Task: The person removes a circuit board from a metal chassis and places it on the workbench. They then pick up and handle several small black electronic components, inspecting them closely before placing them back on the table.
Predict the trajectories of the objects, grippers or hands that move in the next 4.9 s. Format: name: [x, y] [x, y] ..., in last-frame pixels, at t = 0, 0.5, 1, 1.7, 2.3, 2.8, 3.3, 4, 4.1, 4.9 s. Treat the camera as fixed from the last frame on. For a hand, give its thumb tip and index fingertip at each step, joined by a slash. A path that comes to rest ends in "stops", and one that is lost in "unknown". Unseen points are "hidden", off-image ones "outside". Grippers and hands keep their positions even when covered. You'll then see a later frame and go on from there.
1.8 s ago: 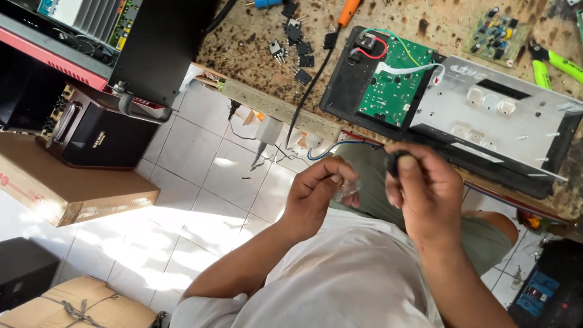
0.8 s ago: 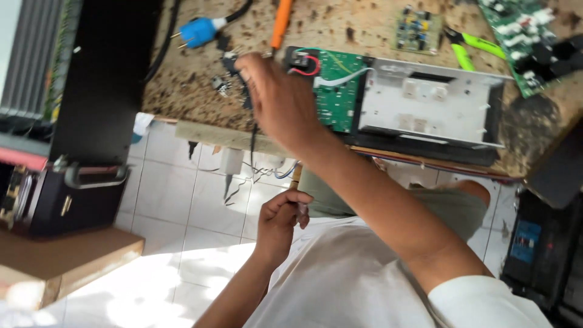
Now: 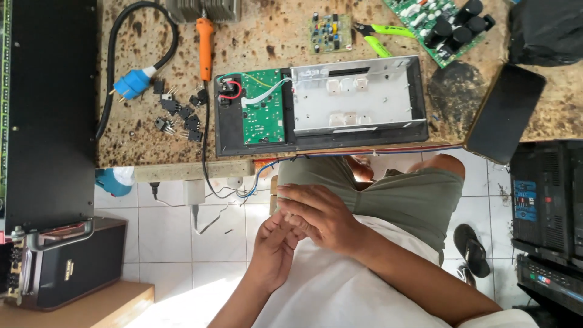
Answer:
black transistor with metal back: [163, 125] [163, 125] [163, 125] [163, 125] [163, 125] [163, 125] [164, 116] [164, 104] [166, 103] [156, 133]
left hand: [292, 217]/[301, 220] [296, 215]/[312, 209] [295, 214]/[305, 204] [256, 183]/[261, 184] [266, 169]/[267, 170] [277, 207]/[278, 197] [160, 122]/[140, 112] [167, 97]/[149, 89] [172, 94]/[150, 86] [155, 137]/[129, 112]
right hand: [294, 218]/[278, 202] [311, 213]/[301, 213] [311, 219]/[308, 208] [380, 197]/[375, 193] [383, 199]/[377, 196] [368, 178]/[358, 189] [363, 184]/[354, 195] [367, 182]/[358, 193] [366, 184]/[358, 195] [416, 180]/[412, 193]

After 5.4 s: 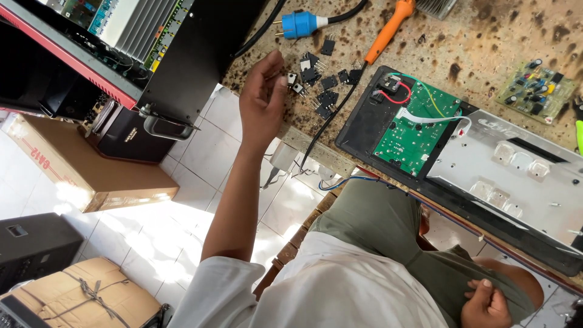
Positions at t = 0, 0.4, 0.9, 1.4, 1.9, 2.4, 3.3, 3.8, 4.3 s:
black transistor with metal back: [299, 88] [303, 92] [307, 97] [297, 87] stops
left hand: [284, 81]/[273, 52] [325, 109]/[327, 82] [314, 102]/[306, 90] [303, 91]/[290, 78] [293, 100]/[303, 95] [307, 105]/[305, 105] [315, 96]/[305, 70] [284, 93]/[290, 65] [286, 96]/[282, 70]

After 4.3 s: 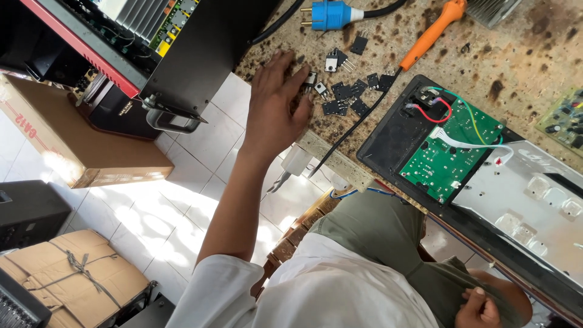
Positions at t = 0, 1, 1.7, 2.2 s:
black transistor with metal back: [311, 78] [401, 202] outside outside
left hand: [309, 96]/[308, 67] [390, 218]/[405, 189] outside/[502, 327] outside/[501, 327]
right hand: [482, 286]/[468, 293] [481, 298]/[466, 286] outside/[501, 326] outside

